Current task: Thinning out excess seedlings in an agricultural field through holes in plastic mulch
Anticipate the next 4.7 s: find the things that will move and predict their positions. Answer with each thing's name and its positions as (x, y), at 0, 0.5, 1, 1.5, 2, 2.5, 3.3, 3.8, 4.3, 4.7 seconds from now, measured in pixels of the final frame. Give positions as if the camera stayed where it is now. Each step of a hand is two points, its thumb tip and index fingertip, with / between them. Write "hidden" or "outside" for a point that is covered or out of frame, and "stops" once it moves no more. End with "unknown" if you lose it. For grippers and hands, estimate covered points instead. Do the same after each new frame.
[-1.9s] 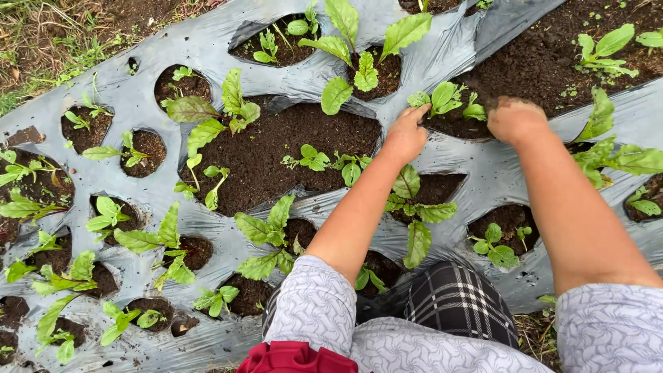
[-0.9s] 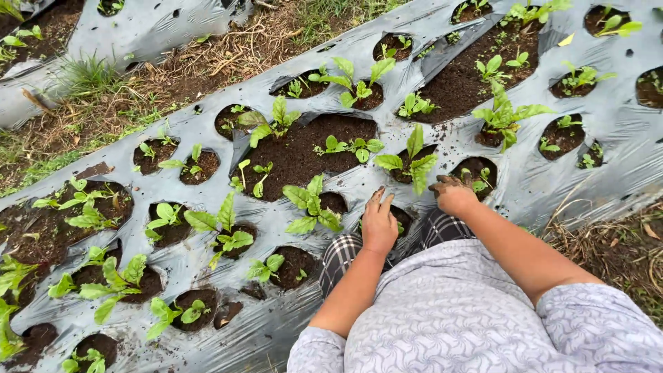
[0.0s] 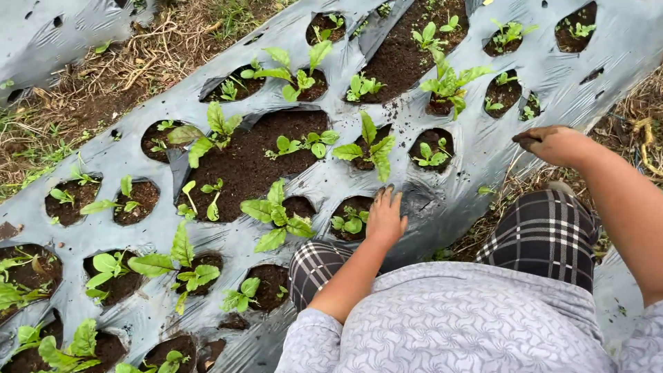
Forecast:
small green seedling bunch: (528, 112) (528, 112) (528, 112) (528, 112) (528, 112) (528, 112) (528, 112) (515, 111) (512, 77) (507, 70)
left hand: (405, 217)/(399, 193) (420, 219)/(390, 185) (419, 219)/(385, 190) (465, 183)/(438, 182) (492, 150)/(462, 130) (493, 149)/(452, 130) (506, 135)/(504, 116) (504, 131)/(501, 118) (504, 133)/(501, 120) (509, 103)/(507, 87)
right hand: (528, 143)/(529, 133) (530, 83)/(532, 74) (518, 77)/(513, 79) (525, 69)/(521, 73) (519, 74)/(513, 71) (536, 89)/(523, 86) (525, 97)/(520, 90) (510, 119)/(505, 105) (508, 86)/(502, 79) (502, 79)/(498, 77)

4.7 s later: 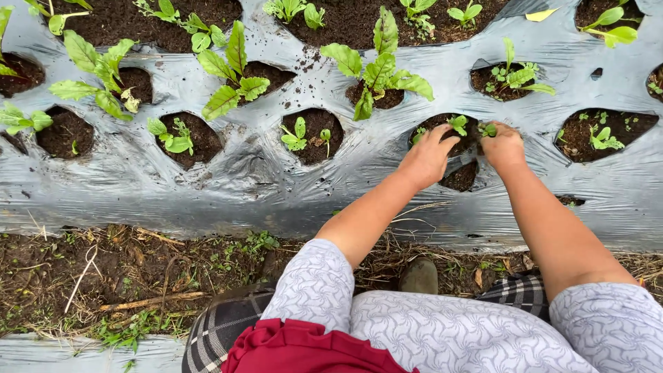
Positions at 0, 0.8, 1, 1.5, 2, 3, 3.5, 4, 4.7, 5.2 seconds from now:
small green seedling bunch: (488, 130) (479, 122) (466, 124) (433, 129) (482, 114) (468, 175) (522, 187) hidden hidden hidden
left hand: (441, 161)/(455, 143) (432, 172)/(444, 155) (421, 166)/(437, 140) (422, 171)/(432, 159) (412, 179)/(429, 159) (416, 173)/(426, 156) (512, 217)/(524, 193) (421, 180)/(433, 164) (420, 181)/(429, 163) (415, 170)/(420, 147)
right hand: (485, 138)/(488, 134) (485, 126)/(485, 119) (474, 132)/(471, 125) (437, 135)/(435, 132) (461, 123)/(480, 134) (460, 181)/(473, 170) (520, 193)/(518, 193) (480, 152)/(475, 145) (442, 129)/(433, 126) (469, 144)/(469, 138)

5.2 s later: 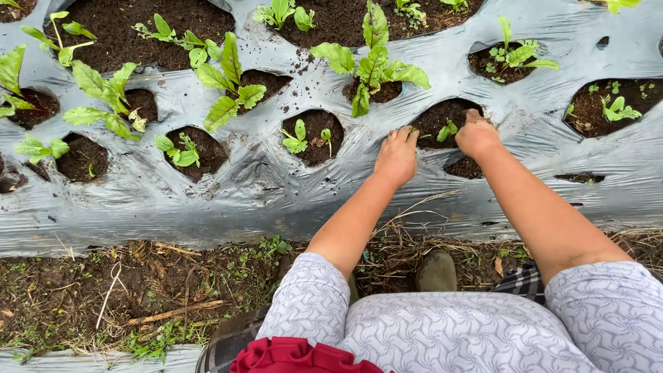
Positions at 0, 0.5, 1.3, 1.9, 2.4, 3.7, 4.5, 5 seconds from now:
left hand: (413, 156)/(416, 133) (413, 159)/(418, 136) (363, 113)/(368, 85) (361, 86)/(359, 79) (361, 103)/(352, 104) (472, 137)/(476, 131) (406, 161)/(382, 124) (403, 162)/(381, 125)
right hand: (468, 125)/(468, 119) (458, 116)/(461, 98) (387, 92)/(388, 90) (379, 86)/(397, 86) (384, 91)/(397, 90) (489, 129)/(496, 110) (388, 99)/(390, 97) (374, 95)/(373, 89)

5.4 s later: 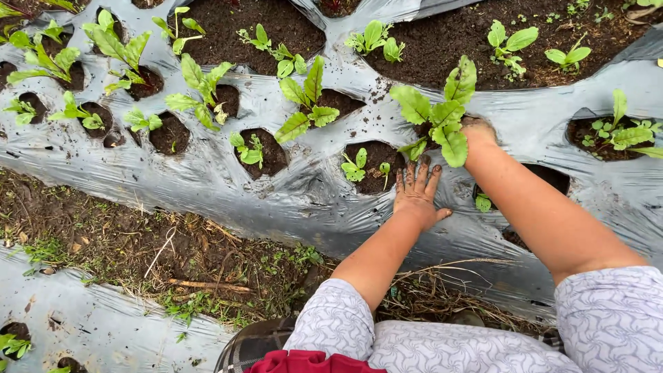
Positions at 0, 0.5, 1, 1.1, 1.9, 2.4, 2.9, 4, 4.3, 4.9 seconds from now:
handful of tiny green sprouts: hidden hidden hidden hidden hidden hidden hidden (490, 31) (492, 33) (531, 13)
left hand: (450, 211)/(437, 169) (451, 209)/(437, 167) (450, 215)/(435, 174) (449, 214)/(434, 173) (439, 210)/(432, 171) (530, 182)/(537, 179) (489, 116)/(498, 109) (498, 61)/(499, 34) (489, 68)/(487, 51) (492, 56)/(477, 40)
right hand: (449, 141)/(449, 131) (445, 144)/(444, 135) (427, 154)/(426, 142) (432, 164)/(430, 150) (496, 143)/(498, 136) (529, 113)/(532, 110) (505, 101)/(511, 95) (515, 46)/(525, 45) (494, 52)/(504, 48) (538, 36)/(544, 34)

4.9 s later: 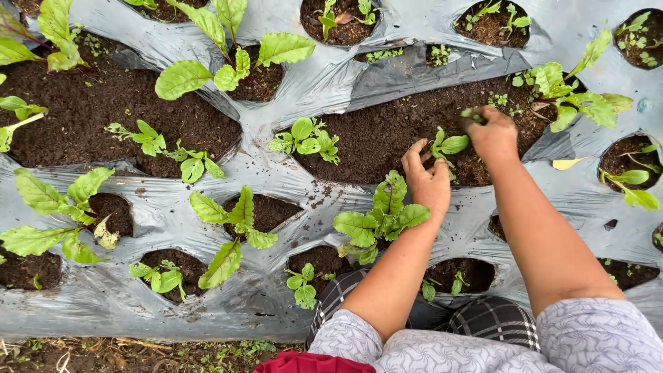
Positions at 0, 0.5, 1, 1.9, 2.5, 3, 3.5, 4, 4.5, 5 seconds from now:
handful of tiny green sprouts: (471, 114) (483, 123) (515, 100) (529, 93) (500, 120) (533, 92) (526, 73) (452, 173) (494, 163) (494, 166)
left hand: (440, 162)/(424, 141) (436, 162)/(422, 143) (438, 161)/(424, 141) (435, 162)/(424, 139) (427, 158)/(417, 142) (423, 159)/(415, 140) (423, 159)/(415, 142) (419, 144)/(410, 133) stops
right hand: (471, 120)/(475, 115) (484, 126)/(491, 121) (495, 107)/(521, 100) (510, 91)/(522, 84) (494, 139)/(499, 132) (534, 107)/(538, 97) (502, 99)/(534, 83) (454, 179)/(451, 168) (495, 180)/(499, 171) (486, 175)/(498, 168)

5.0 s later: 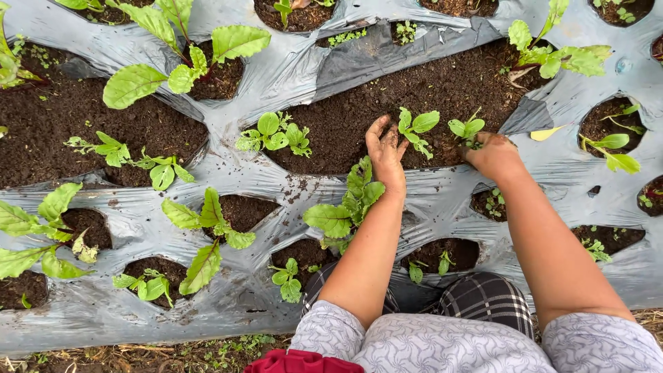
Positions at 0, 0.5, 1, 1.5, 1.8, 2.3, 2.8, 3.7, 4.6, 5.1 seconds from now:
handful of tiny green sprouts: (472, 143) (428, 141) (400, 153) (419, 151) (464, 185) (566, 339) hidden hidden hidden hidden
left hand: (391, 133)/(383, 120) (377, 137)/(371, 125) (364, 138)/(363, 125) (398, 140)/(387, 126) (457, 193)/(458, 175) (569, 308)/(572, 287) (438, 185)/(428, 166) (418, 152)/(414, 139) (442, 168)/(440, 143) (452, 171)/(452, 145)
right hand: (468, 152)/(480, 143) (429, 145)/(432, 128) (404, 162)/(399, 144) (417, 157)/(420, 141) (453, 186)/(463, 175) (566, 348)/(558, 335) (499, 190)/(494, 178) (437, 173)/(414, 151) (483, 139)/(484, 125) (440, 216)/(455, 185)

